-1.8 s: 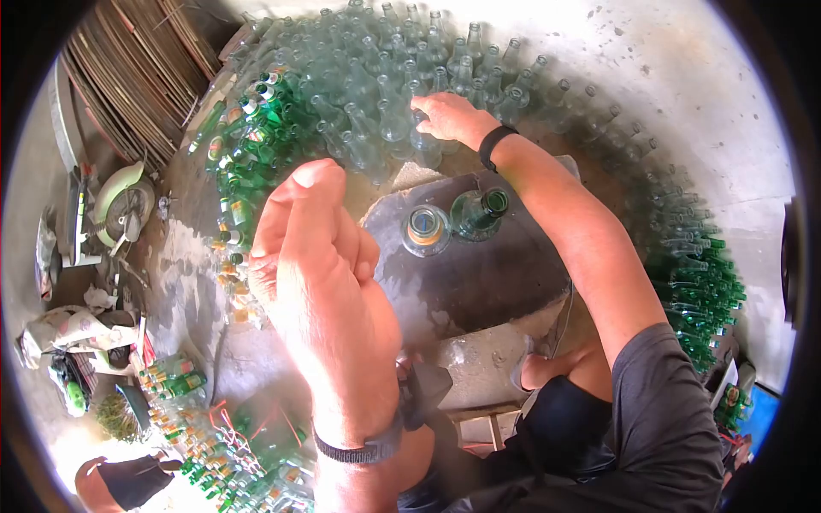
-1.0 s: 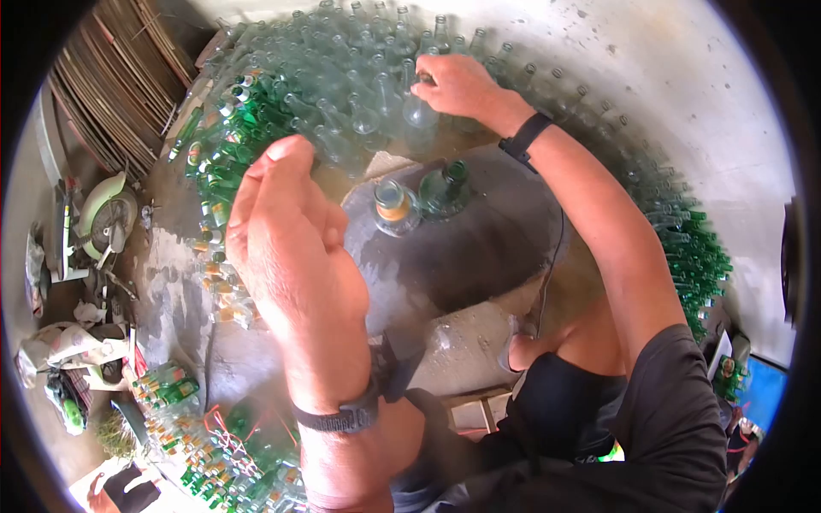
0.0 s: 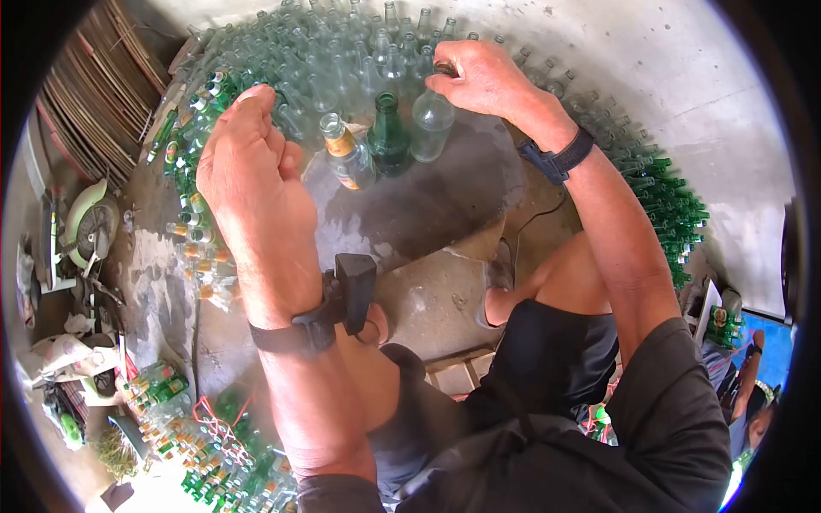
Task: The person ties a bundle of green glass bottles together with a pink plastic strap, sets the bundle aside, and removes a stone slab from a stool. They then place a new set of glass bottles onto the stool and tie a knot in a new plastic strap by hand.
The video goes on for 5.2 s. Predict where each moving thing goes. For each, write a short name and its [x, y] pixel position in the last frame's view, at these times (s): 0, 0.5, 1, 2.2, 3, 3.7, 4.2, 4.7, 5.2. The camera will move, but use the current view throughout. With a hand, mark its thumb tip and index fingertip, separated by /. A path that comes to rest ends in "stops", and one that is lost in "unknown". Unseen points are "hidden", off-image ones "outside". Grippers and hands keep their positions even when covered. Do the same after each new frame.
clear glass bottle: [415, 58] [415, 58] [415, 58] [415, 58] [423, 73] [518, 100] [422, 198] [356, 208] [351, 208]
left hand: [257, 93]/[267, 89] [260, 91]/[267, 92] [261, 92]/[269, 90] [277, 78]/[279, 81] [262, 76]/[266, 80] [236, 113]/[238, 111] [198, 128]/[202, 138] [168, 151]/[172, 146] [167, 150]/[162, 177]
right hand: [433, 79]/[444, 70] [432, 84]/[447, 75] [429, 89]/[444, 80] [441, 62]/[440, 48] [433, 55]/[441, 48] [546, 63]/[560, 56] [448, 168]/[453, 145] [361, 190]/[368, 168] [346, 188]/[351, 167]

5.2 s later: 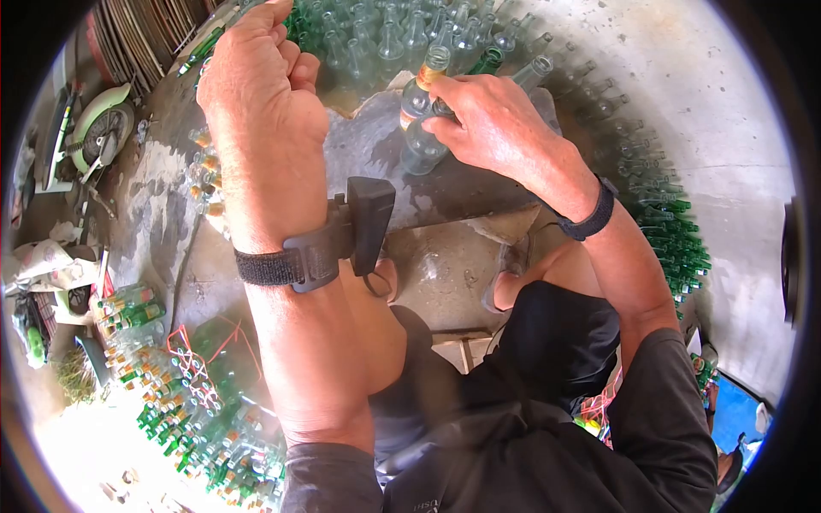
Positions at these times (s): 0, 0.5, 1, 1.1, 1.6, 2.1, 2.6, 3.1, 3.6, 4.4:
clear glass bottle: hidden hidden [512, 31] [512, 31] [512, 31] [471, 12] [492, 24] [584, 56] [596, 140] [489, 134]
left hand: [286, 0]/[272, 21] [276, 5]/[265, 26] outside/[309, 17] outside/[320, 15] outside outside outside outside/[389, 0] outside/[376, 2] outside/[344, 6]
right hand: [437, 119]/[446, 101] [432, 122]/[439, 97] [547, 23]/[550, 32] [542, 19]/[546, 24] [489, 37]/[484, 16] [466, 34]/[467, 20] [495, 28]/[501, 22] [604, 43]/[617, 43] [614, 112]/[625, 107] [504, 115]/[509, 93]

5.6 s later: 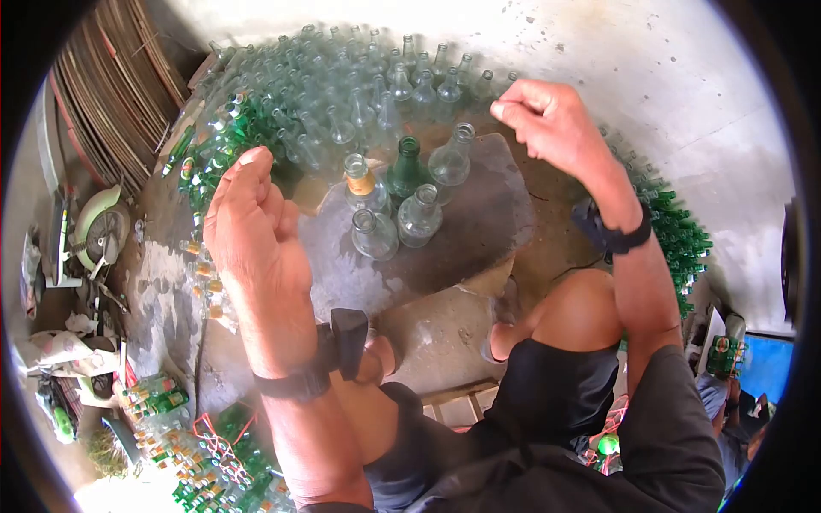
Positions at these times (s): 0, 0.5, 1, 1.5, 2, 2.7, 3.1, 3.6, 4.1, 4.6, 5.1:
clear glass bottle: [387, 118] [387, 118] [387, 118] [397, 120] [473, 103] [511, 195] [471, 212] [458, 215] [460, 216] [465, 204] [465, 204]
left hand: [258, 145]/[249, 178] [279, 126]/[274, 142] [279, 117]/[278, 119] [279, 116]/[279, 119] [280, 127]/[276, 147] [271, 148]/[272, 165] [264, 147]/[258, 172] [251, 159]/[241, 189] [260, 160]/[256, 167] [247, 160]/[235, 189] [255, 154]/[249, 169]
right hand: [497, 107]/[500, 116] [423, 105]/[415, 90] [392, 108]/[380, 92] [399, 102]/[401, 93] [487, 74]/[493, 62] [542, 158]/[550, 143] [494, 191]/[501, 169] [472, 200]/[476, 180] [478, 201]/[481, 176] [491, 206]/[493, 174] [592, 145]/[592, 139]

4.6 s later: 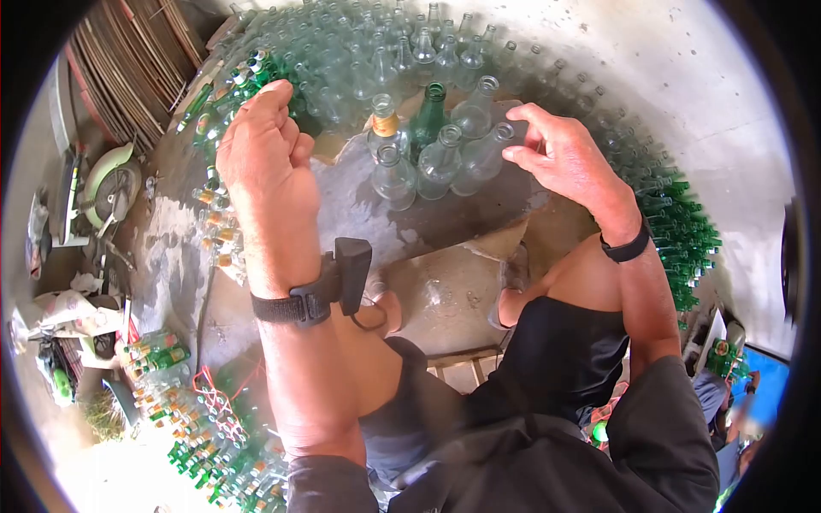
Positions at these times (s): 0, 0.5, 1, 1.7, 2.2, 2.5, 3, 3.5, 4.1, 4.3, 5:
clear glass bottle: hidden [586, 102] [586, 102] [583, 115] [602, 139] [585, 171] [465, 235] [404, 229] [401, 222] stops
left hand: [281, 81]/[266, 105] [289, 77]/[282, 91] [310, 66]/[316, 68] [346, 60]/[350, 63] [359, 57]/[350, 66] [344, 65]/[342, 72] [282, 74]/[269, 102] [235, 99]/[223, 135] [245, 97]/[237, 122] [247, 95]/[241, 116] [266, 90]/[249, 113]
right hand: [512, 153]/[516, 123] [610, 120]/[611, 114] [597, 96]/[600, 78] [593, 105]/[598, 102] [630, 119]/[638, 117] [628, 153]/[634, 145] [490, 234]/[498, 215] [410, 234]/[423, 217] [402, 226]/[408, 209] [401, 226]/[409, 208] [406, 236]/[413, 212]

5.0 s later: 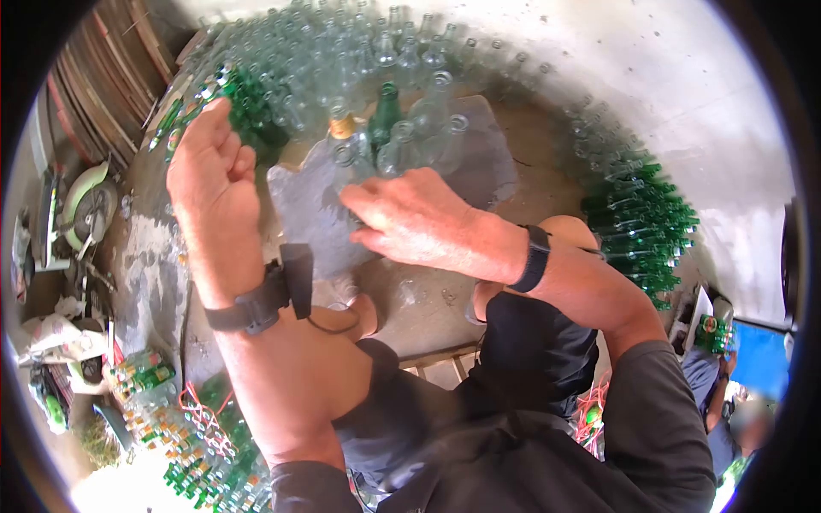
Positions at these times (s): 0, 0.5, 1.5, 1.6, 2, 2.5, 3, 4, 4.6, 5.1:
clear glass bottle: [534, 81] [534, 81] [534, 81] [534, 81] [528, 90] [556, 113] [515, 194] [401, 214] [397, 218] [402, 206]
left hand: [223, 100]/[208, 123] [236, 87]/[228, 110] [271, 76]/[274, 78] [275, 75]/[279, 76] [282, 69]/[288, 73] [286, 73]/[284, 77] [277, 76]/[262, 95] [195, 111]/[187, 137] [90, 194]/[91, 192] [173, 230]/[169, 224]
right hand: [364, 233]/[369, 208] [376, 229]/[383, 199] [545, 77]/[551, 63] [541, 75]/[547, 63] [537, 79]/[545, 75] [583, 96]/[593, 92] [552, 184]/[560, 164] [417, 205]/[424, 186] [412, 210]/[416, 190] [413, 211]/[408, 177]

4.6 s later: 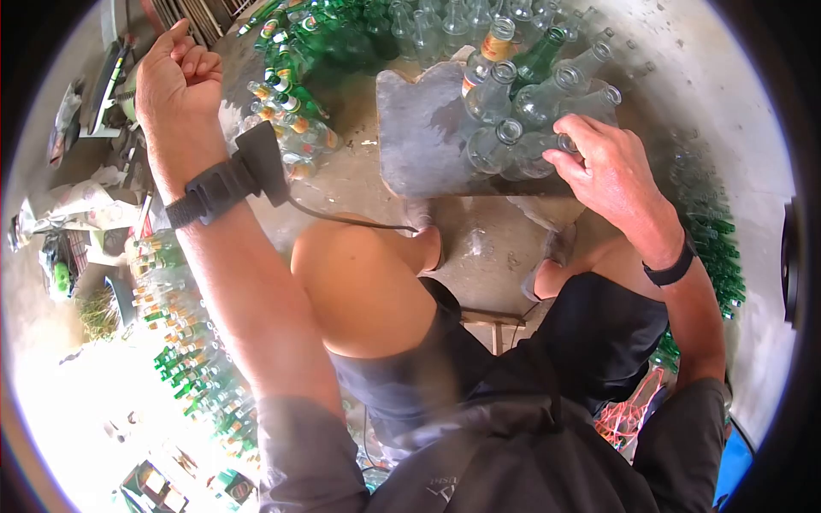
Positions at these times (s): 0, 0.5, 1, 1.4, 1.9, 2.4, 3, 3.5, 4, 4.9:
clear glass bottle: [534, 155] [541, 147] [549, 147] stops
clear bottle with orange neck label: [314, 136] [314, 136] [314, 136] [318, 132] [297, 151] [247, 209] [501, 322] [612, 263] [595, 191] [582, 168]
left hand: [183, 24]/[185, 23] [259, 99]/[255, 93] [300, 123]/[280, 108] [307, 122]/[293, 122] [284, 136]/[272, 137] [230, 153]/[208, 143] [494, 300]/[479, 282] [598, 293]/[597, 248] [473, 118]/[466, 113] [464, 125]/[457, 119]
right hand: [555, 153]/[567, 135] [554, 154]/[561, 121] [566, 198]/[575, 111] [588, 185]/[590, 111] [634, 148]/[638, 124] [560, 242]/[561, 207] [494, 327]/[515, 278] [593, 271]/[614, 263] [604, 183]/[617, 182] [585, 165]/[595, 155]

